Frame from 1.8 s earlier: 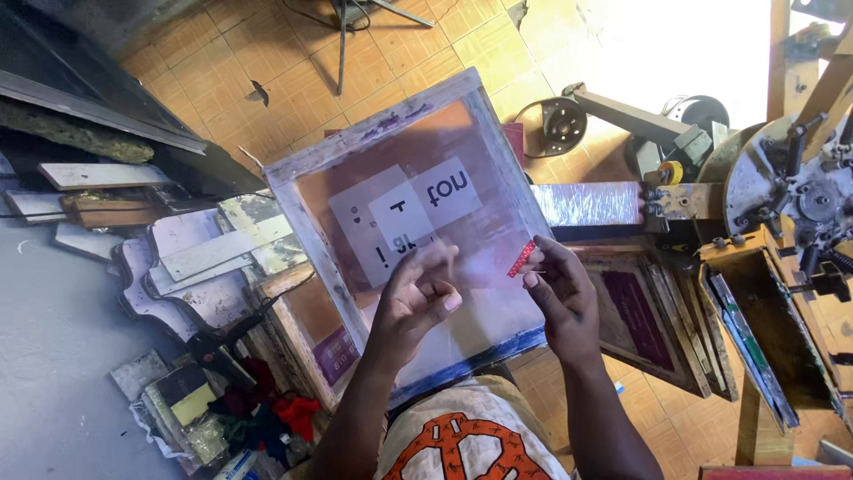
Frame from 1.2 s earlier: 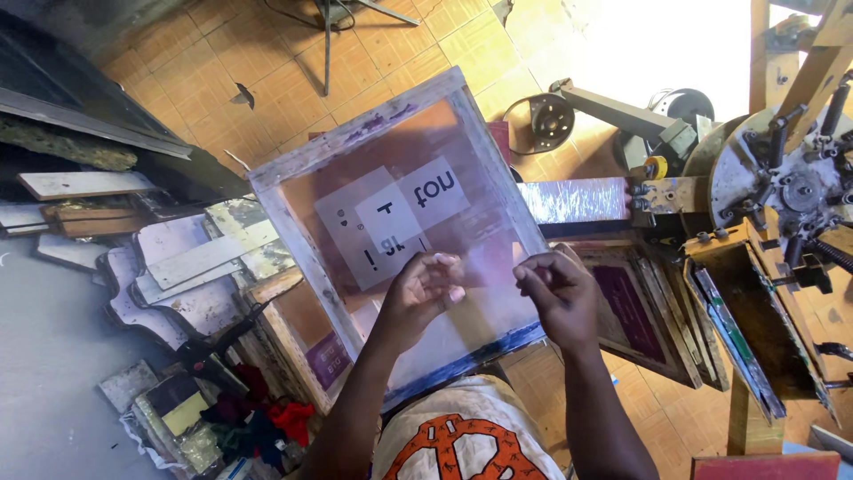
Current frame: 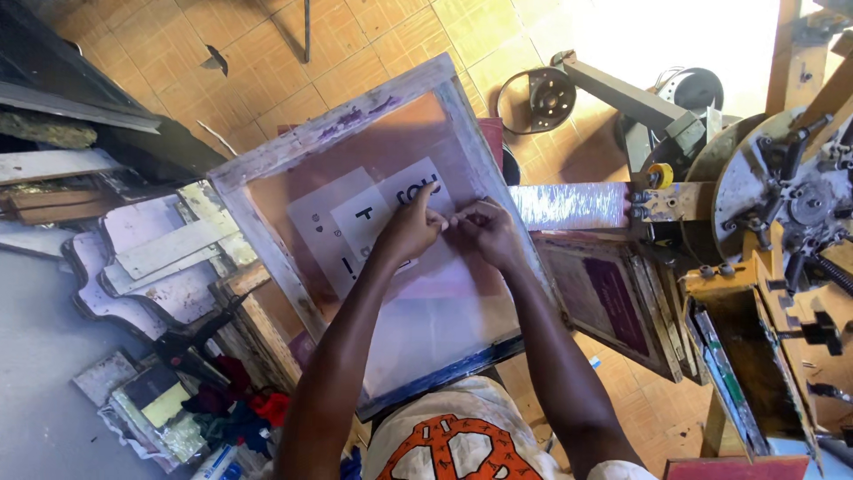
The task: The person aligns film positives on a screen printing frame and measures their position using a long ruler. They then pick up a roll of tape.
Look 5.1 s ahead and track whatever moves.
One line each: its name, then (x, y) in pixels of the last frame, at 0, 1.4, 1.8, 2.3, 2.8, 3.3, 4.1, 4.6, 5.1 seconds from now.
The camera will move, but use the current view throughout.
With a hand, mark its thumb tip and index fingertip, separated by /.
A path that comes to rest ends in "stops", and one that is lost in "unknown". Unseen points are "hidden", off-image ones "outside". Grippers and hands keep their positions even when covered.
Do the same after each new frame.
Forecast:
strip of clear tape: (452, 220) (438, 211) (446, 205) (451, 203) (452, 199) (452, 199) (452, 199) hidden hidden
left hand: (441, 227)/(439, 186) (433, 217)/(424, 193) (428, 225)/(422, 202) (465, 272)/(435, 237) (442, 308)/(429, 283) (404, 324)/(401, 314) (383, 343)/(396, 343) (389, 342)/(400, 354) (386, 350)/(410, 351)
right hand: (455, 222)/(454, 213) (445, 201)/(463, 202) (459, 196)/(482, 198) (457, 192)/(491, 193) (446, 248)/(451, 232) (398, 354)/(388, 326) (387, 374)/(382, 366) (385, 375)/(394, 379) (393, 394)/(378, 367)

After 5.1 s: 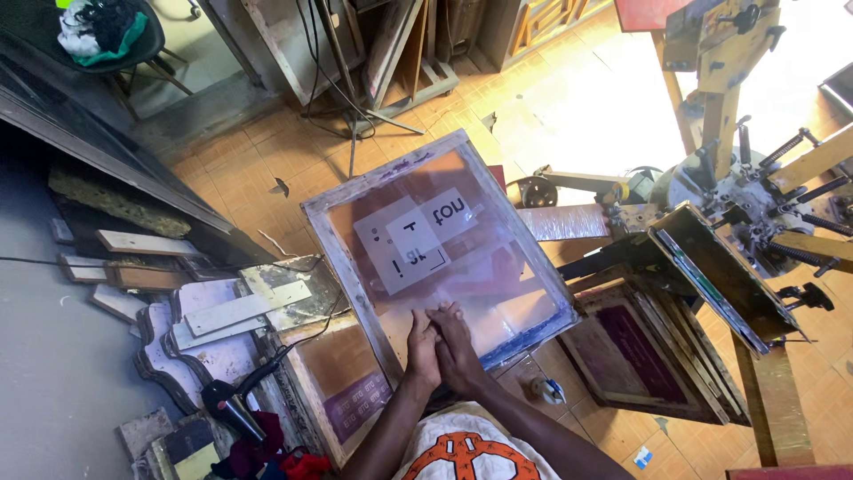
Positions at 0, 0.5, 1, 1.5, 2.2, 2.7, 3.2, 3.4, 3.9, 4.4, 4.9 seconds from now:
screen printing frame with film positives: (436, 264) (436, 264) (436, 264) (436, 264) (436, 264) (436, 264) (445, 261) (444, 255) (440, 238) (439, 173) (448, 126)
left hand: (432, 316)/(451, 320) (442, 317)/(474, 317) (504, 324)/(531, 335) (628, 392)/(638, 388) outside (565, 386)/(570, 385) (397, 372)/(383, 376) (394, 335)/(373, 326) (378, 304)/(368, 284) (370, 227)/(361, 207) (379, 177)/(370, 170)
right hand: (441, 338)/(429, 312) (440, 321)/(438, 293) (521, 317)/(516, 321) (655, 410)/(653, 392) outside (606, 418)/(604, 411) (427, 374)/(420, 358) (410, 346)/(402, 325) (397, 303)/(390, 281) (378, 216)/(377, 201) (392, 155)/(402, 132)

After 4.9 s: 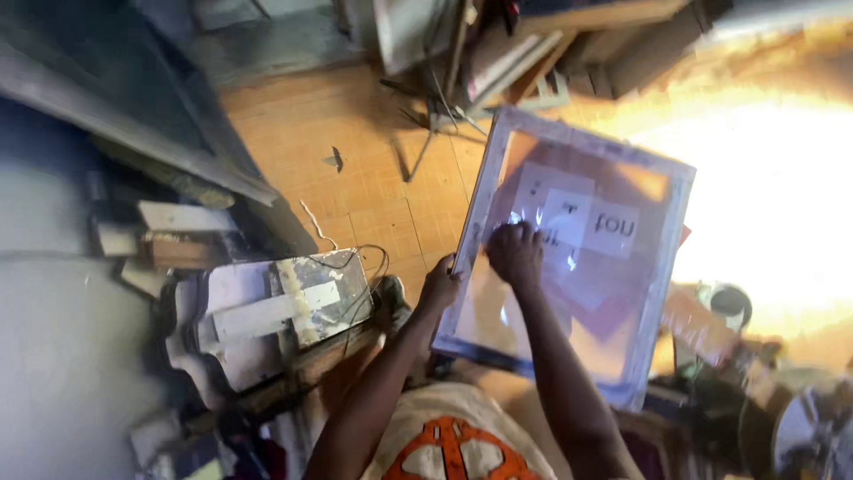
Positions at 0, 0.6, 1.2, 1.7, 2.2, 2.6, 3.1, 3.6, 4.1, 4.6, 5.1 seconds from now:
screen printing frame with film positives: (566, 253) (568, 235) (513, 181) stops
left hand: (462, 272)/(452, 253) (455, 258)/(455, 255) (367, 98)/(375, 100) outside outside outside outside outside outside outside outside
right hand: (486, 253)/(507, 230) (483, 204)/(514, 200) (363, 89)/(379, 92) outside outside outside outside outside outside outside outside

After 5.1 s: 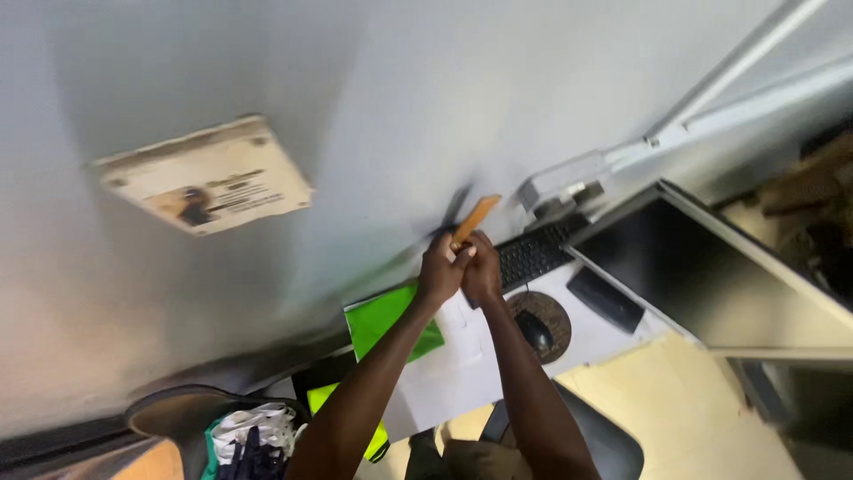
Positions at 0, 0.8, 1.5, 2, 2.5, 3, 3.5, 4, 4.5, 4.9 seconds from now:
long wooden ruler: (469, 224) (235, 403) outside outside outside outside outside outside outside outside
left hand: (472, 249)/(460, 242) (125, 458)/(125, 458) outside outside outside outside outside outside outside outside
right hand: (467, 245)/(459, 240) (256, 386)/(243, 389) outside outside outside outside outside outside outside outside

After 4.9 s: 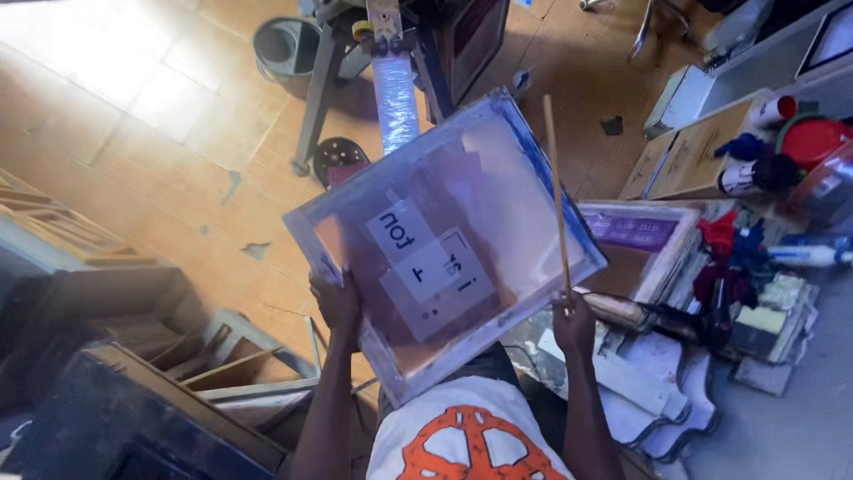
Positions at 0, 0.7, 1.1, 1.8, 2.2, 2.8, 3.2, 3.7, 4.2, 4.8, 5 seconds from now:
screen printing frame with film positives: (446, 247) (438, 246) (434, 246) (435, 243) (428, 241) (415, 244) (394, 241) stops
long wooden ruler: (557, 207) (531, 159) (537, 160) (516, 137) (505, 145) (533, 155) (549, 203) (569, 212) (592, 215) (603, 206) (612, 197)
left hand: (346, 269)/(312, 273) (327, 273)/(297, 288) (336, 319)/(331, 331) (335, 326)/(326, 330) (327, 323)/(317, 326) (316, 323)/(309, 328) (342, 331)/(341, 332) (491, 289)/(488, 287) (465, 282)/(430, 292) (449, 277)/(447, 278) (453, 272)/(458, 269)
right hand: (556, 299)/(559, 294) (565, 216)/(563, 207) (540, 202)/(551, 197) (533, 186)/(537, 182) (532, 181)/(534, 184) (563, 202)/(573, 209) (577, 225)/(569, 220) (575, 208)/(591, 219) (583, 222)/(594, 223) (611, 197)/(612, 201) (616, 191)/(619, 193)

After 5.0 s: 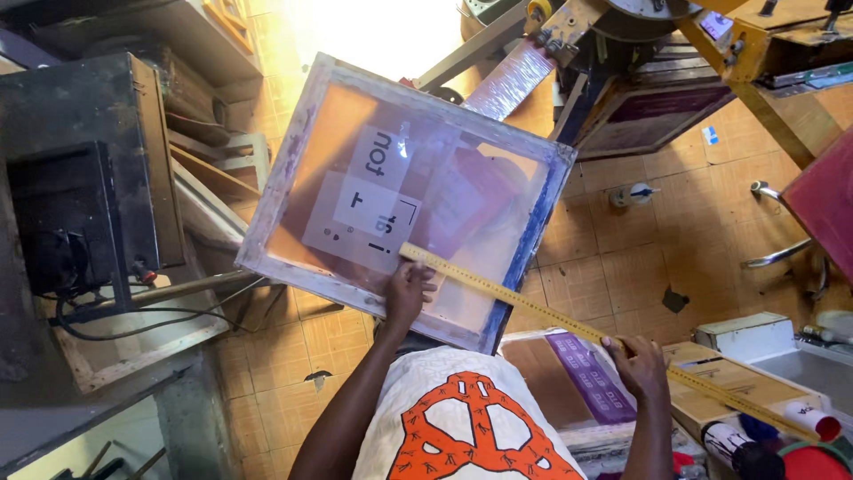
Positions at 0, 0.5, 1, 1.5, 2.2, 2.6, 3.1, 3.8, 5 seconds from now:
long wooden ruler: (596, 337) (599, 338) (594, 334) (590, 324) (584, 322) (589, 324) (586, 297) (563, 279) (559, 286)
left hand: (419, 263)/(426, 266) (436, 288)/(426, 261) (438, 290)/(420, 263) (438, 288)/(416, 263) (437, 288)/(416, 262) (437, 288)/(416, 262) (447, 258)/(424, 232) (441, 253)/(415, 231) (441, 254)/(415, 235)
right hand: (607, 339)/(609, 344) (607, 339)/(611, 344) (596, 337)/(604, 342) (595, 329)/(603, 329) (580, 323)/(586, 319) (553, 316)/(554, 309) (553, 288)/(560, 288) (547, 286)/(552, 283) (544, 285)/(550, 288)

